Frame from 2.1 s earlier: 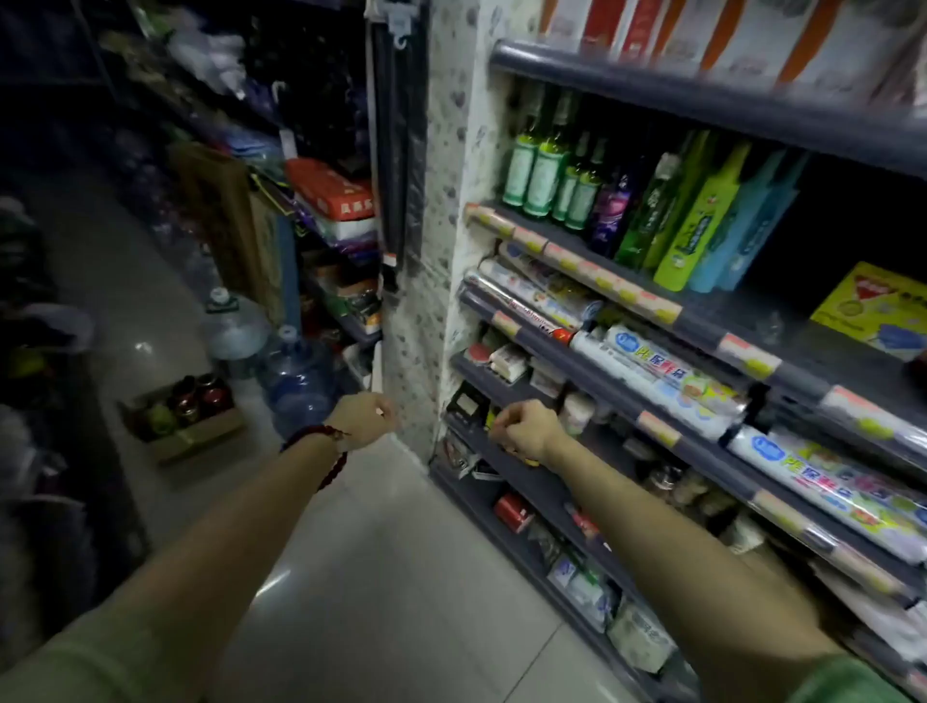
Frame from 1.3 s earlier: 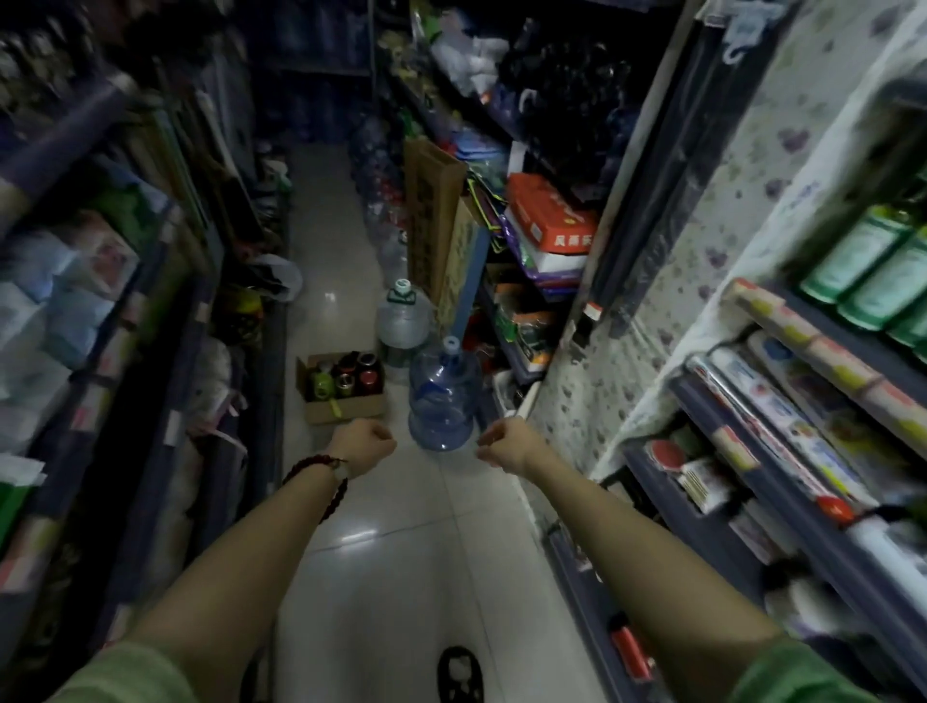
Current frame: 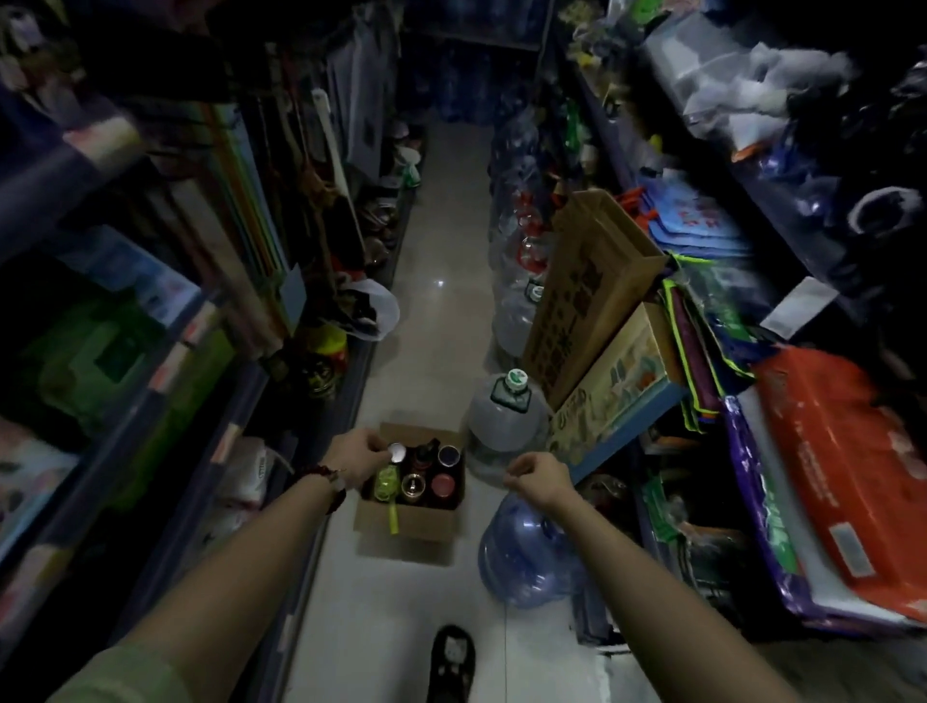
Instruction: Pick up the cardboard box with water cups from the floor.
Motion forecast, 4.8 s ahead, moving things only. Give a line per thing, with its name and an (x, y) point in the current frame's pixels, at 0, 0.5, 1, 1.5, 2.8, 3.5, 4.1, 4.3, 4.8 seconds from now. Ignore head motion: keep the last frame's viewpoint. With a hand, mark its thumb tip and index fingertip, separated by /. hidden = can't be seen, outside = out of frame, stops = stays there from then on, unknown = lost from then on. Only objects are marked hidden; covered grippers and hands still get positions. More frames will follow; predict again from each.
open cardboard box: (411, 493) (411, 493) (412, 488) (414, 494) (428, 461) (483, 441) (531, 630) outside outside
clear glass bottle with silver lid: (397, 454) (397, 454) (397, 454) (397, 454) (407, 387) (478, 357) (581, 570) outside outside
red thermos with black label: (443, 487) (443, 487) (443, 487) (443, 487) (474, 437) (528, 451) outside outside outside
green sports bottle with strap: (385, 484) (385, 484) (385, 484) (385, 484) (387, 423) (441, 381) (521, 559) (542, 668) outside
dark navy thermos: (449, 457) (449, 457) (449, 457) (449, 457) (493, 401) (571, 422) outside outside outside
left hand: (389, 451)/(387, 451) (383, 422)/(377, 423) (385, 451)/(379, 446) (372, 456)/(365, 447) (360, 374)/(362, 374) (441, 327)/(443, 339) (566, 494)/(561, 501) (610, 608)/(599, 611) outside
right hand: (503, 480)/(507, 474) (475, 435)/(484, 433) (451, 460)/(460, 458) (454, 459)/(467, 461) (514, 403)/(514, 425) (598, 433)/(585, 461) outside outside outside

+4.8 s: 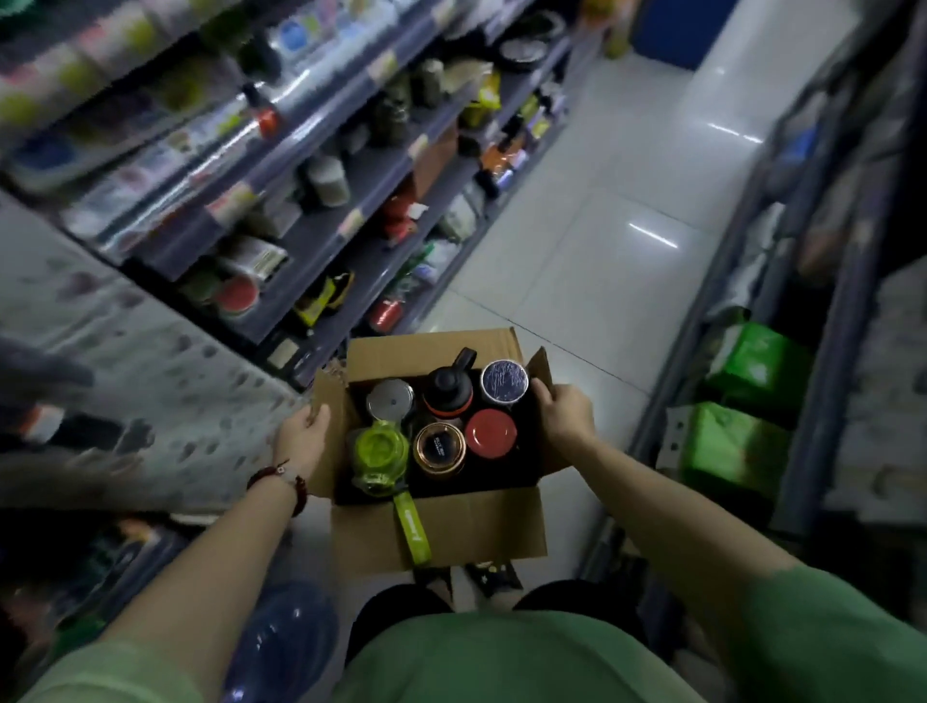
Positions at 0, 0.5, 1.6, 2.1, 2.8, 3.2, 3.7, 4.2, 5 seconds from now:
open cardboard box: (437, 449) (522, 382) (635, 201) (648, 144) (569, 119) (536, 138) (536, 207) (544, 290) (506, 415)
clear glass bottle with silver lid: (390, 403) (515, 314) (642, 129) (642, 77) (542, 73) (508, 116) (517, 209) (548, 313) (510, 442)
red thermos with black label: (491, 435) (578, 396) (683, 204) (690, 139) (593, 103) (540, 113) (517, 176) (510, 264) (478, 402)
green sports bottle with strap: (380, 457) (483, 355) (605, 168) (618, 120) (549, 111) (538, 139) (555, 213) (576, 297) (529, 424)
dark navy thermos: (504, 384) (616, 356) (723, 164) (716, 95) (589, 63) (514, 85) (480, 163) (477, 272) (457, 414)
left hand: (326, 404)/(330, 418) (469, 284)/(460, 288) (607, 105)/(602, 120) (600, 69)/(593, 89) (505, 92)/(505, 112) (494, 146)/(489, 165) (536, 238)/(525, 258) (588, 330)/(582, 350) (542, 459)/(539, 463)
right hand: (535, 380)/(539, 412) (648, 364)/(640, 392) (753, 167)/(740, 196) (751, 79)/(744, 111) (614, 36)/(623, 58) (531, 47)/(539, 66) (482, 131)/(496, 140) (465, 254)/(481, 239) (445, 400)/(453, 390)

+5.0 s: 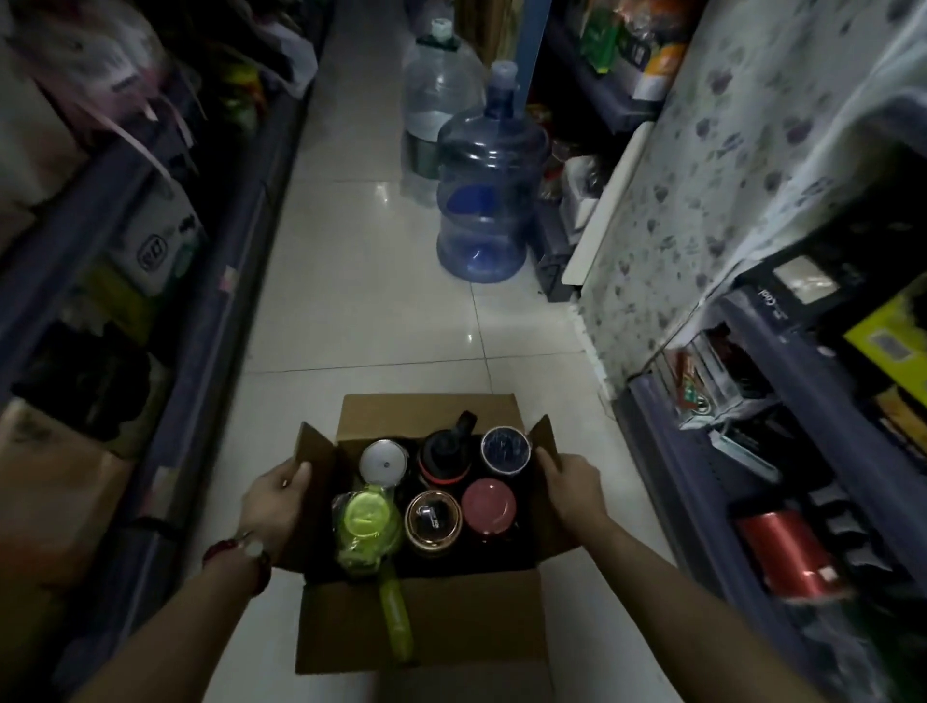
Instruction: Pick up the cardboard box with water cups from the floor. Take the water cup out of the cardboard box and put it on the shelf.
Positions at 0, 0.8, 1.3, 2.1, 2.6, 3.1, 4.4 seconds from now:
clear glass bottle with silver lid: (384, 465) (380, 461) (380, 461) (383, 454) (380, 451) (372, 436) hidden
red thermos with black label: (488, 509) (490, 509) (490, 509) (484, 502) (492, 497) (495, 477) hidden
left hand: (306, 464)/(314, 469) (290, 467)/(274, 450) (357, 438)/(355, 419) (405, 473)/(404, 431) (408, 476)/(396, 435) (395, 448)/(384, 426) unknown
right hand: (540, 449)/(545, 485) (540, 454)/(549, 478) (524, 478)/(543, 456) (452, 505)/(490, 468) (461, 494)/(503, 464) (453, 488)/(505, 443) unknown

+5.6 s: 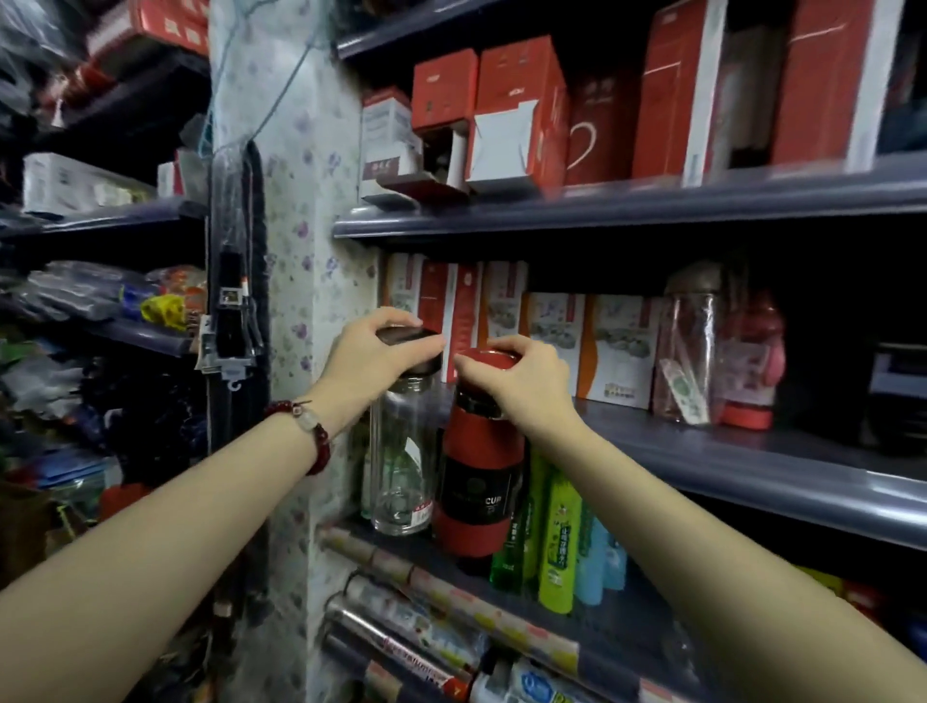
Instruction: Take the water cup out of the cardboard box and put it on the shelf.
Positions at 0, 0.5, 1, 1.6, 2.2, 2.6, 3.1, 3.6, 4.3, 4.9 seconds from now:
clear glass bottle with silver lid: (404, 439) (466, 320) (542, 326) (554, 339) (549, 341) (548, 339) (547, 334) (547, 334) hidden hidden
red thermos with black label: (481, 457) (543, 342) (604, 335) (613, 347) (611, 350) (611, 348) (614, 339) (614, 339) hidden hidden
left hand: (445, 342)/(428, 327) (514, 239)/(482, 212) (590, 281)/(556, 247) (592, 261)/(578, 255) (575, 329)/(549, 293) (554, 364)/(527, 329) (509, 375)/(512, 365) (384, 472)/(376, 471) outside outside
right hand: (452, 355)/(481, 341) (548, 253)/(583, 238) (595, 269)/(637, 241) (606, 250)/(625, 252) (591, 315)/(649, 274) (591, 365)/(652, 314) (565, 404)/(569, 375) (473, 491)/(467, 455) outside outside

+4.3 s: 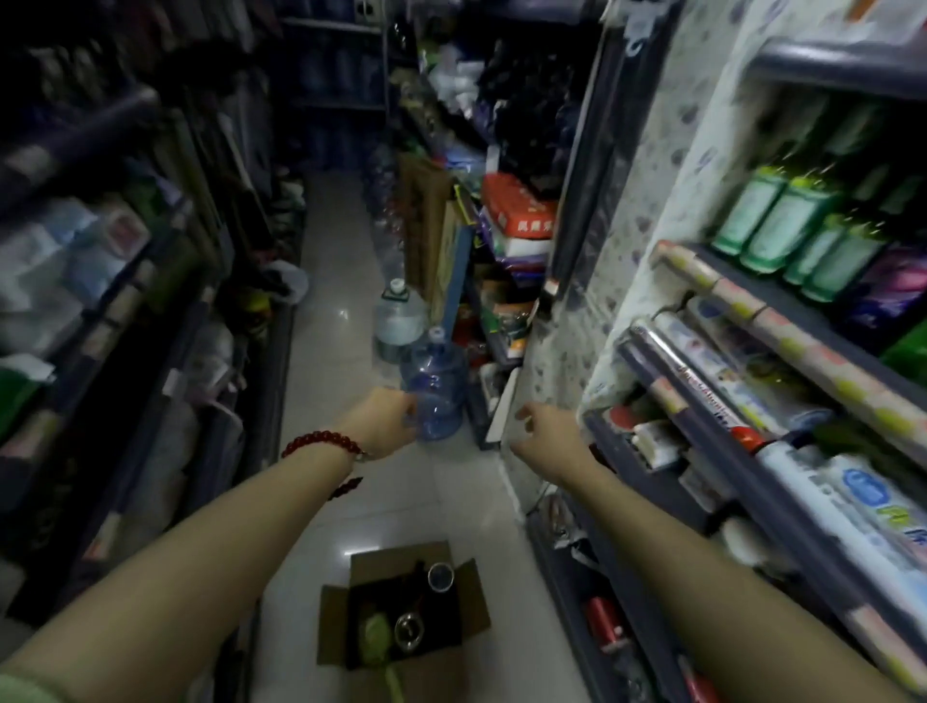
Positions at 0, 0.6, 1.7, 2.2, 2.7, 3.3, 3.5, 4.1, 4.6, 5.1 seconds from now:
green sports bottle with strap: (377, 638) (377, 638) (379, 660) (377, 646) (375, 646) (398, 580) (416, 541) (554, 370) (674, 205) outside
dark navy thermos: (439, 581) (439, 581) (439, 580) (438, 575) (441, 577) (453, 555) (467, 521) (586, 383) (758, 276) outside
left hand: (418, 422)/(411, 413) (389, 579)/(382, 576) (397, 632)/(391, 611) (381, 606)/(374, 590) (380, 607)/(373, 590) (408, 531)/(399, 509) (428, 491)/(413, 462) (552, 326)/(511, 288) (737, 169)/(693, 130) outside
right hand: (517, 439)/(521, 423) (453, 574)/(459, 556) (435, 579)/(446, 559) (425, 576)/(448, 551) (427, 581)/(450, 560) (444, 530)/(465, 514) (456, 492)/(477, 477) (566, 317)/(596, 300) (792, 145)/(858, 135) outside

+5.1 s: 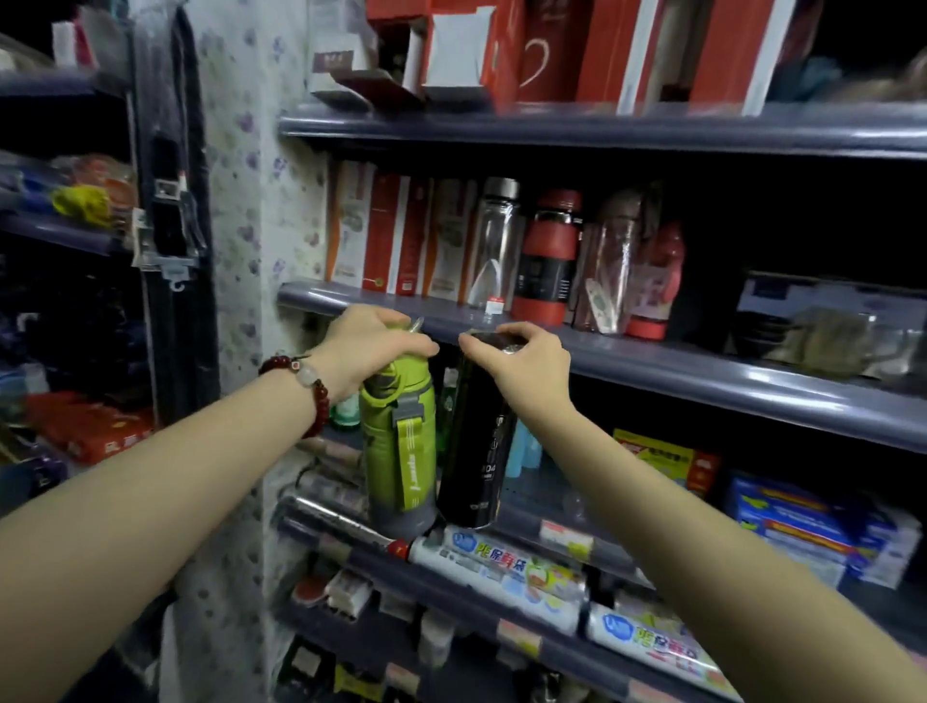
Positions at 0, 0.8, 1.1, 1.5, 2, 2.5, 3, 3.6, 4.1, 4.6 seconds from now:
green sports bottle with strap: (398, 442) (584, 272) (629, 240) (656, 252) (659, 256) (666, 248) (674, 247) (665, 248) (654, 260) (622, 262)
dark navy thermos: (479, 435) (679, 270) (724, 244) (738, 270) (718, 274) (723, 268) (729, 268) (722, 270) (724, 279) (689, 279)
left hand: (448, 351)/(423, 335) (653, 167)/(621, 146) (699, 140)/(663, 101) (734, 176)/(719, 148) (743, 174)/(734, 155) (714, 162)/(732, 147) (688, 161)/(680, 161) (696, 264)/(659, 175) (684, 269)/(648, 221) (655, 262)/(624, 223)
right hand: (462, 333)/(493, 331) (687, 150)/(715, 152) (752, 145)/(790, 134) (767, 175)/(802, 169) (704, 210)/(766, 171) (700, 226)/(784, 171) (705, 225)/(805, 168) (709, 239)/(776, 194) (707, 262)/(775, 227) (675, 270)/(719, 248)

